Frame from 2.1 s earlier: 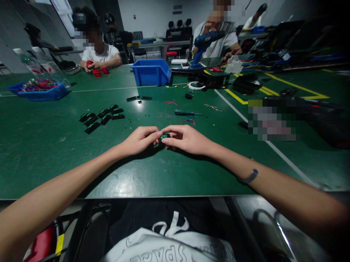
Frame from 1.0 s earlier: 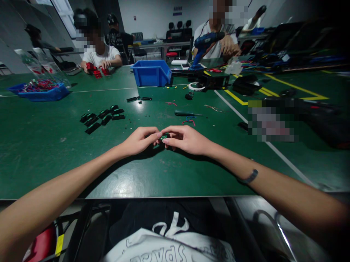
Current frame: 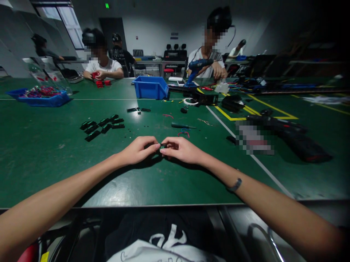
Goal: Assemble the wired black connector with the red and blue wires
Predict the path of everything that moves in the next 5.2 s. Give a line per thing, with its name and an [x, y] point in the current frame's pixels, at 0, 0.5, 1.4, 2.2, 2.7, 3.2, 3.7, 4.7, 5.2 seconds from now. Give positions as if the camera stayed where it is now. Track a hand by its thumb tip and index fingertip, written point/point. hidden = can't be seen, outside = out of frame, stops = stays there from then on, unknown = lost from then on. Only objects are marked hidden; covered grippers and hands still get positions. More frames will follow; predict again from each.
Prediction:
right hand: [160, 153]/[161, 151] [160, 153]/[160, 152] [161, 154]/[161, 154] [163, 147]/[163, 156] [162, 147]/[164, 156] [162, 147]/[163, 156] [163, 146]/[165, 157] [163, 146]/[160, 155] [161, 152]/[158, 153]

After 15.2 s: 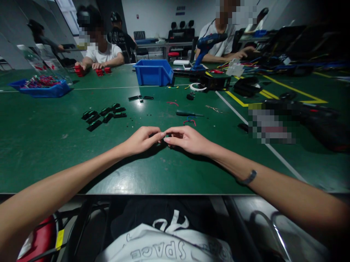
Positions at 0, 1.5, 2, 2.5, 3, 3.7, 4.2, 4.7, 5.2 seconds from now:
right hand: [164, 140]/[161, 140] [164, 139]/[162, 139] [164, 139]/[163, 139] [164, 139]/[162, 139] [164, 139]/[161, 138] [164, 137]/[162, 139] [166, 131]/[166, 142] [166, 132]/[163, 141] [171, 130]/[172, 129]

